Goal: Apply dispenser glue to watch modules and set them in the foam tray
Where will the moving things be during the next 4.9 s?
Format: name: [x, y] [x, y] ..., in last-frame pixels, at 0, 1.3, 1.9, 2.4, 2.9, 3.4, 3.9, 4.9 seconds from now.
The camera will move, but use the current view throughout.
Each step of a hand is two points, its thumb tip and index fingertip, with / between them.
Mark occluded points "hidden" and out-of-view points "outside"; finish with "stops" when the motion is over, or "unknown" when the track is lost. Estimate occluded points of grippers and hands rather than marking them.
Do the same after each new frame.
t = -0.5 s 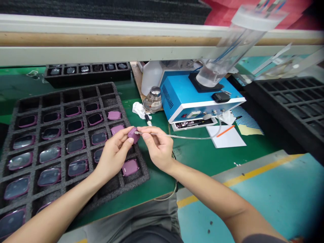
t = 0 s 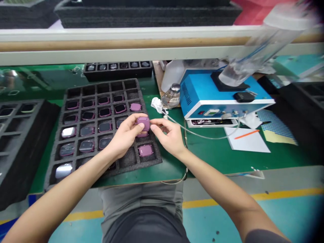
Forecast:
purple watch module: [144, 124] hidden [126, 114] [129, 116] [126, 114] [136, 117] [135, 117] [128, 109]
purple watch module: hidden [139, 121] [138, 114] [141, 115] [137, 119] stops
thin clear dispenser tube: [202, 136] [197, 148] [200, 143] [202, 143] [202, 141] [197, 140] [194, 140] [191, 140]
left hand: [148, 124]/[148, 118] [140, 123]/[136, 121] [140, 115]/[137, 113] [142, 117]/[136, 116] [130, 103]/[132, 111] [136, 110]/[138, 113] [136, 109]/[139, 114] [135, 112]/[130, 108]
right hand: [152, 126]/[149, 124] [145, 123]/[147, 129] [145, 115]/[141, 118] [148, 118]/[146, 120] [150, 116]/[148, 117] [146, 121]/[143, 122] [136, 120]/[140, 119] [209, 136]/[208, 140]

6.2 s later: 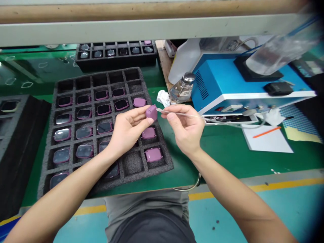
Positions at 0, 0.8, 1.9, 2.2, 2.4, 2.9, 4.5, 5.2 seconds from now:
purple watch module: [151, 113] [152, 114] [153, 112] [153, 112] [153, 111] [153, 112] [147, 111] [137, 113]
thin clear dispenser tube: [204, 118] [204, 120] [217, 119] [220, 119] [220, 119] [219, 119] [212, 149] [212, 149]
orange stick: [266, 132] [266, 132] [266, 132] [266, 132] [266, 132] [266, 132] [266, 132] [271, 140]
left hand: [158, 121]/[155, 107] [158, 122]/[157, 107] [160, 119]/[155, 105] [161, 119]/[155, 106] [161, 119]/[155, 106] [161, 119]/[154, 106] [146, 102]/[155, 102] [130, 101]/[147, 105]
right hand: [169, 114]/[169, 112] [168, 115]/[166, 112] [167, 112]/[165, 110] [167, 112]/[164, 110] [167, 112]/[163, 110] [167, 112]/[164, 110] [266, 128]/[271, 138] [264, 143]/[276, 149]

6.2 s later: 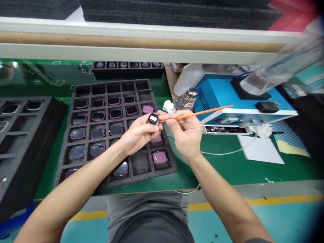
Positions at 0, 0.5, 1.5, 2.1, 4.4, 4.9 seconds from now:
purple watch module: [153, 120] [154, 120] [168, 122] [174, 140] hidden hidden
orange stick: [196, 113] [195, 113] [230, 158] [225, 151] [222, 149] [222, 149]
left hand: [162, 129]/[162, 122] [162, 128]/[163, 122] [174, 135]/[170, 117] [178, 152]/[181, 129] unknown
right hand: [167, 119]/[170, 119] [167, 118]/[170, 119] [235, 174]/[231, 169] [232, 159]/[227, 158] unknown

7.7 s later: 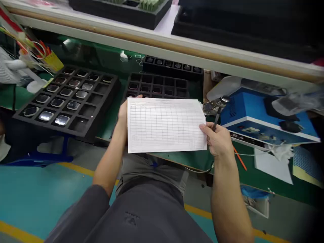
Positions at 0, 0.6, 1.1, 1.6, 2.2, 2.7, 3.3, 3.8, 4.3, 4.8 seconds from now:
printed paper form: [167, 125] [164, 125] [167, 128] [175, 116] [171, 118] stops
black pen: [217, 119] [197, 134] [211, 140] [225, 132] [177, 125] [185, 124] [184, 129] stops
yellow and black pen cap: hidden [169, 146] [137, 116] [137, 111] [141, 113] [143, 113] stops
right hand: [198, 124]/[201, 125] [203, 130]/[182, 131] [200, 133]/[204, 133] [212, 122]/[220, 124] [165, 120]/[162, 124] [168, 121]/[166, 125] [167, 125]/[165, 127] stops

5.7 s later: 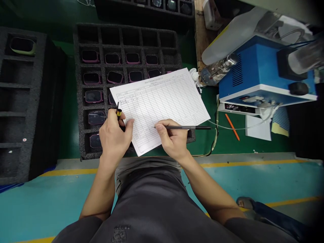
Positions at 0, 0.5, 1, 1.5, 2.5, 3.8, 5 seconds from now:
black pen: [183, 128] [181, 126] [183, 125] [180, 125] [187, 124] [208, 115] [191, 119]
yellow and black pen cap: [119, 112] [119, 112] [119, 112] [119, 112] [119, 112] [112, 116] [118, 112]
left hand: [130, 121]/[122, 120] [130, 121]/[122, 120] [130, 121]/[123, 120] [131, 121]/[123, 120] [131, 121]/[123, 121] [129, 121]/[117, 125] [129, 121]/[122, 122]
right hand: [158, 126]/[155, 129] [156, 126]/[154, 129] [157, 125]/[155, 130] [156, 124]/[154, 129] [162, 123]/[159, 127] [179, 112]/[174, 115] [166, 120]/[162, 123]

